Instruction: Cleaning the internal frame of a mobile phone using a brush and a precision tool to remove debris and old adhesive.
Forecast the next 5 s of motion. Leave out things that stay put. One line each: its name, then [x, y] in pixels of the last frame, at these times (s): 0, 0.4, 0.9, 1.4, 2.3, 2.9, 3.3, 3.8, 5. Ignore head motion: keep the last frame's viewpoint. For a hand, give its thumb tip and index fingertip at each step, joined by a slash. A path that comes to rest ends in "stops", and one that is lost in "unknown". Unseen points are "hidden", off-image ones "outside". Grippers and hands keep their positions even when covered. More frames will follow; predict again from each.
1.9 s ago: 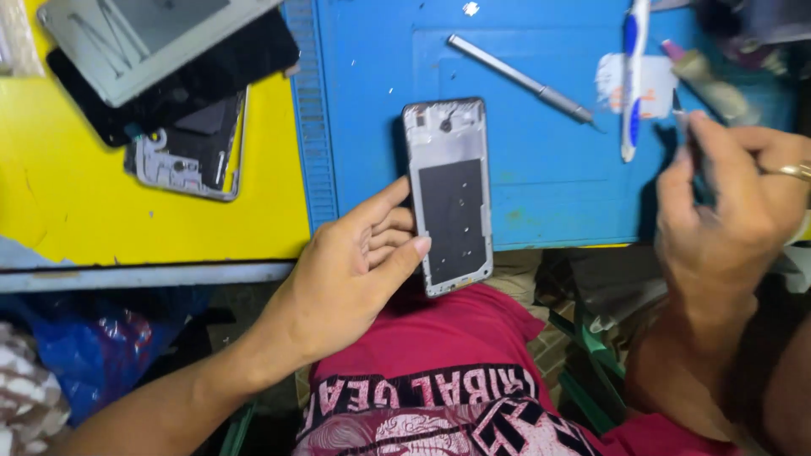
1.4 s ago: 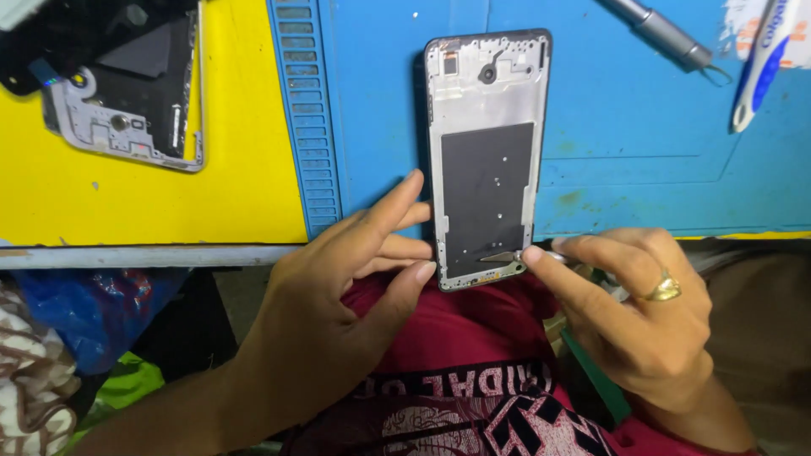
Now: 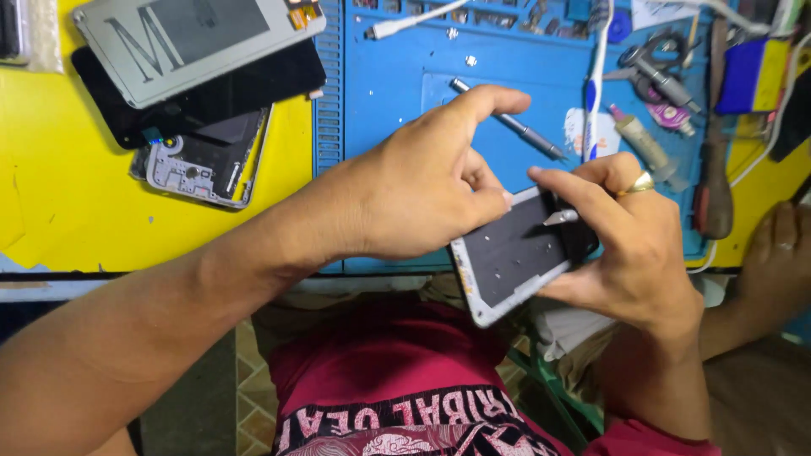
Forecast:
opened phone frame: [522, 253] [594, 181] [544, 201] [537, 228] [518, 230] [463, 244] [457, 231] stops
slim silver precision knife: [566, 217] hidden hidden hidden hidden [652, 77] stops
white and blue toothbrush: [594, 82] [594, 82] [594, 82] [594, 82] [594, 82] [609, 31] [563, 135] [525, 158] [537, 202]
left hand: [499, 201]/[527, 108] [493, 111]/[529, 135] [485, 197]/[493, 176] [487, 227]/[489, 210] [509, 227]/[498, 225] [464, 227]/[469, 219] [456, 220]/[435, 243] [455, 217]/[441, 238] [456, 226]/[451, 230]
right hand: [510, 267]/[540, 172] [625, 244]/[545, 147] [625, 234]/[493, 177] [630, 216]/[488, 210] [588, 238]/[475, 233] [591, 91]/[611, 49] [564, 164]/[567, 141] [536, 176]/[516, 158] [540, 200]/[536, 173]

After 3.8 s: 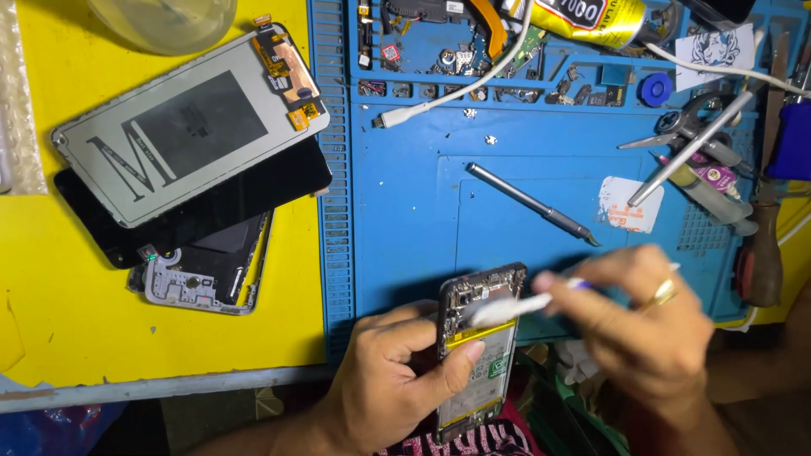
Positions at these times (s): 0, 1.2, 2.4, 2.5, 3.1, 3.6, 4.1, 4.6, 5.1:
opened phone frame: [479, 351] [480, 354] [596, 377] [647, 378] [735, 317] [709, 296] [740, 306] [594, 357] [493, 310]
white and blue toothbrush: [558, 296] [569, 331] [612, 189] stops
bubble wrap sheet: hidden hidden hidden hidden hidden hidden hidden [494, 295] [496, 250]
left hand: [476, 347]/[460, 359] [477, 356]/[471, 350] [584, 385]/[608, 342] [652, 408]/[651, 319] outside outside unknown
right hand: [567, 293]/[544, 276] [572, 328]/[568, 302] [674, 451]/[539, 306] [704, 400]/[587, 306] outside/[684, 262] [793, 311]/[661, 257] outside/[700, 264] [589, 412]/[623, 347] [549, 244]/[554, 223]

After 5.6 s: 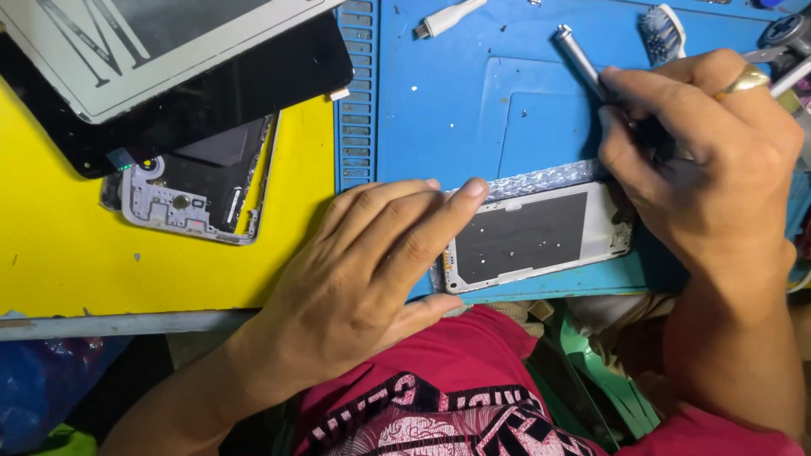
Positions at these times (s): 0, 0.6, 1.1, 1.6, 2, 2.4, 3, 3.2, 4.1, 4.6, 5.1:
opened phone frame: [537, 237] [560, 231] [550, 236] [534, 233] [527, 218] [518, 201] [517, 193] [520, 195] [524, 191] stops
slim silver precision knife: [792, 77] [792, 77] [777, 120] [760, 169] [529, 237] [513, 239] [513, 241] [512, 236] hidden hidden [641, 238]
left hand: [458, 312]/[468, 196] [491, 290]/[476, 205] [471, 302]/[476, 205] [456, 293]/[460, 190] [462, 258]/[451, 180] [459, 226]/[455, 184] [461, 235]/[463, 188] [461, 235]/[465, 188] stops
right hand: [612, 102]/[616, 68] outside outside [701, 231]/[695, 188] [493, 242]/[478, 220] [481, 235]/[472, 215] [477, 229]/[471, 218] [478, 224]/[474, 211] [480, 235]/[473, 217] stops

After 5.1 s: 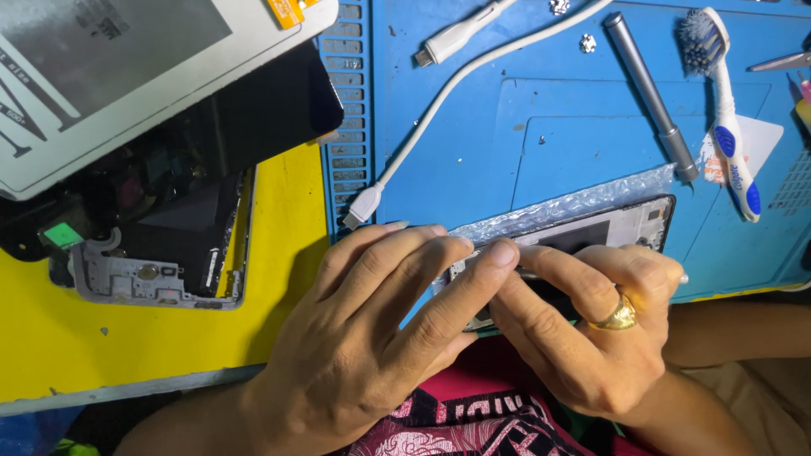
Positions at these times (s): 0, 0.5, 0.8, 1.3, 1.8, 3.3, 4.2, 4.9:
opened phone frame: [565, 247] [571, 250] [573, 249] [581, 254] [580, 254] [581, 254] [579, 272] [584, 270]
slim silver precision knife: [682, 279] [689, 278] [687, 277] [703, 288] [703, 290] [699, 276] [505, 311] [480, 315]
right hand: [502, 285]/[495, 266] [500, 282]/[496, 263] [500, 283]/[496, 259] [508, 285]/[503, 258] [507, 281]/[503, 261] [501, 276]/[500, 253] [514, 336]/[522, 306] [492, 343]/[499, 310]

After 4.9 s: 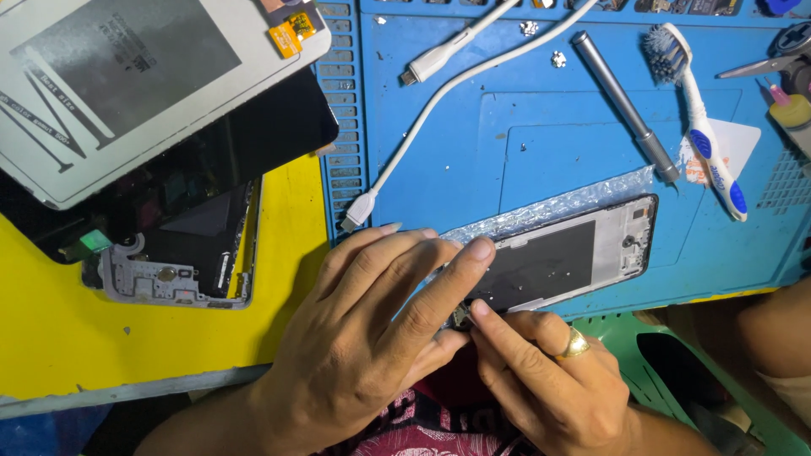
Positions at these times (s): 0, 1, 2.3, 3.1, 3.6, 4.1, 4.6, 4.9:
slim silver precision knife: [468, 312] [466, 314] [464, 306] hidden hidden hidden [662, 298] [535, 287]
left hand: [471, 291]/[479, 251] [473, 290]/[481, 254] [472, 296]/[485, 255] [476, 319]/[482, 257] [479, 306]/[481, 256] [481, 299]/[482, 258] [484, 301]/[483, 259] [481, 306]/[483, 259]
right hand: [481, 338]/[484, 305] [478, 341]/[482, 302] [478, 343]/[481, 297] [540, 315]/[517, 276] [501, 301]/[485, 267] [486, 296]/[488, 278] [492, 297]/[487, 278] [567, 306]/[550, 270]

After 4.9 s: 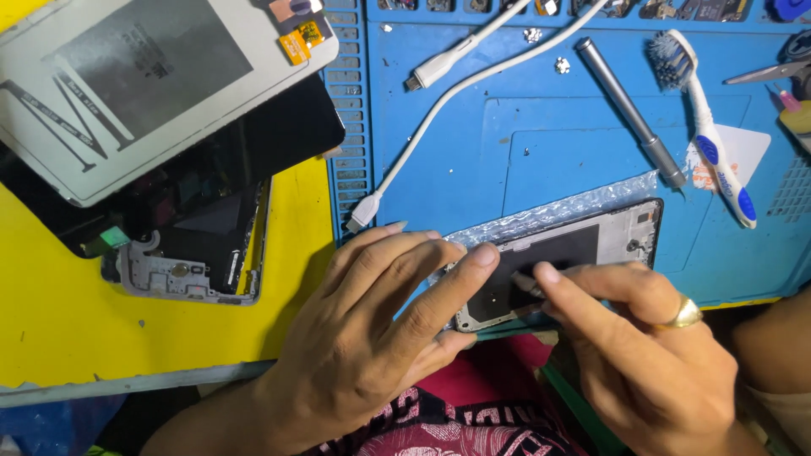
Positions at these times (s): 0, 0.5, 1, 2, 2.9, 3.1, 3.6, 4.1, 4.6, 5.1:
opened phone frame: [558, 260] [563, 263] [557, 256] [553, 253] [556, 253] [555, 253] [556, 252] [559, 252] [561, 266] [552, 280]
slim silver precision knife: [535, 288] [604, 376] [529, 384] [490, 363] [491, 363] [493, 364] [494, 364] [492, 364] [590, 359] [673, 341]
left hand: [482, 305]/[482, 258] [501, 313]/[491, 254] [454, 282]/[487, 262] [478, 293]/[489, 258] [471, 286]/[486, 260] [447, 283]/[486, 261] [461, 286]/[487, 260] [477, 289]/[488, 260] [489, 340]/[477, 226] [456, 236]/[469, 211]
right hand: [566, 307]/[550, 271] [580, 399]/[563, 329] [475, 356]/[486, 329] [451, 354]/[467, 339] [452, 353]/[470, 339] [453, 355]/[473, 338] [455, 359]/[473, 338] [453, 345]/[473, 340] [548, 331]/[552, 309] [693, 315]/[648, 314]

